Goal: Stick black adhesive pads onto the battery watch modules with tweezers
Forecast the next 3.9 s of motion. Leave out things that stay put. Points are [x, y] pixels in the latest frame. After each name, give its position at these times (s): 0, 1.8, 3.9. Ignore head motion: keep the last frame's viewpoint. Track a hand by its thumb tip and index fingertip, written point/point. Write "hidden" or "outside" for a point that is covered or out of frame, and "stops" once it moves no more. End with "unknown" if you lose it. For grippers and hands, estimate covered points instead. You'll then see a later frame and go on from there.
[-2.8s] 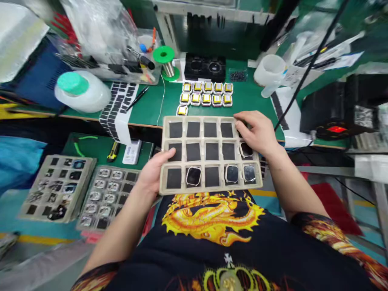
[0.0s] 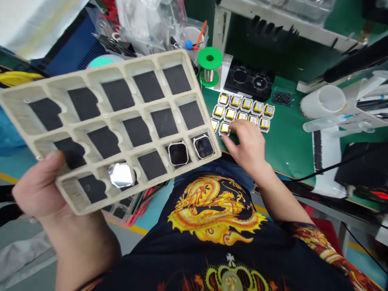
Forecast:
beige compartment tray: [124, 129] [147, 135] hidden
square silver watch module: [203, 146] [238, 131] [236, 132]
square silver watch module: [178, 154] [192, 162] [247, 134]
square silver watch module: [122, 175] [140, 175] hidden
left hand: [67, 146]/[60, 114] [85, 144]/[72, 117] unknown
right hand: [227, 135]/[225, 130] [237, 140]/[235, 135] [249, 145]/[250, 141]

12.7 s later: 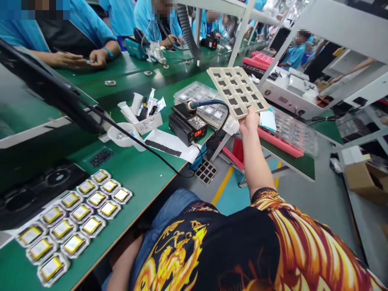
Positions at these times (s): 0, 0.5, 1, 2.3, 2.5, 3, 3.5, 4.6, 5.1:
left hand: [144, 233]/[147, 237] [142, 231]/[142, 225] [136, 255]/[138, 254] [80, 218]/[82, 211] [75, 200]/[79, 194] [84, 193]/[86, 189] [83, 194]/[87, 188] [80, 193]/[87, 188] [78, 194]/[83, 193]

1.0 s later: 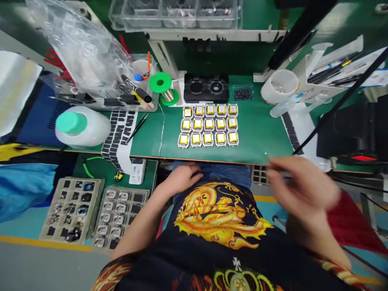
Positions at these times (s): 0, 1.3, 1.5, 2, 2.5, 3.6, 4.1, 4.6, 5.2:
yellow-edged silver battery: [233, 109] [233, 109] [233, 109] [232, 112] [232, 112] [232, 115] [232, 117] [233, 118] hidden
yellow-edged silver battery: [222, 109] [222, 109] [222, 109] [222, 109] [222, 109] hidden hidden hidden [219, 117]
left hand: [202, 175]/[201, 175] [215, 131]/[217, 127] [219, 116]/[219, 113] [221, 115]/[221, 112] [219, 114]/[222, 112] [219, 113]/[222, 112] [219, 112]/[222, 114] [222, 120]/[224, 121] [204, 110]/[206, 110]

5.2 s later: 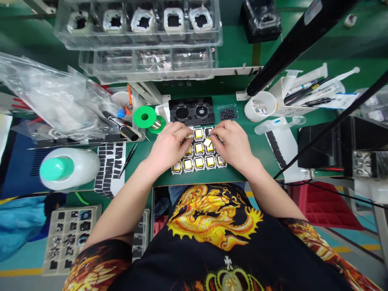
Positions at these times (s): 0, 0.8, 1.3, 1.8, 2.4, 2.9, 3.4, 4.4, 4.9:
yellow-edged silver battery: [198, 133] [198, 133] [197, 133] hidden hidden hidden [199, 144] hidden hidden
yellow-edged silver battery: [188, 135] [188, 135] [188, 135] [188, 136] [192, 137] [192, 143] [188, 141] stops
left hand: [192, 137]/[194, 135] [186, 140]/[188, 136] [185, 140]/[187, 135] [185, 140]/[187, 135] [185, 140]/[188, 140] [190, 144]/[190, 144] [174, 145]/[178, 140] [172, 178]/[178, 164] [168, 175]/[177, 164]
right hand: [211, 135]/[210, 137] [201, 136]/[199, 133] [202, 134]/[197, 135] [202, 135]/[197, 138] [202, 135]/[196, 137] [195, 143]/[198, 144] [200, 139]/[197, 141] [191, 156]/[192, 156] [186, 156]/[189, 155]

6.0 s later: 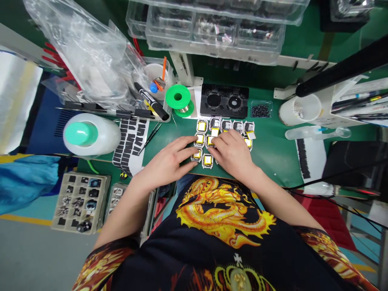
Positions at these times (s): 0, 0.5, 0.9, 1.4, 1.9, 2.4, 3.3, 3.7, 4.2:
left hand: [195, 160]/[200, 153] [200, 130]/[205, 127] [198, 129]/[203, 127] [199, 128]/[202, 127] [199, 129]/[202, 132] [200, 129]/[204, 126] [197, 129]/[202, 126] stops
right hand: [210, 146]/[212, 146] [233, 144]/[232, 143] [235, 150]/[233, 148] [230, 149]/[228, 149] [221, 148]/[220, 149] [214, 135]/[209, 133] [214, 134]/[206, 131] stops

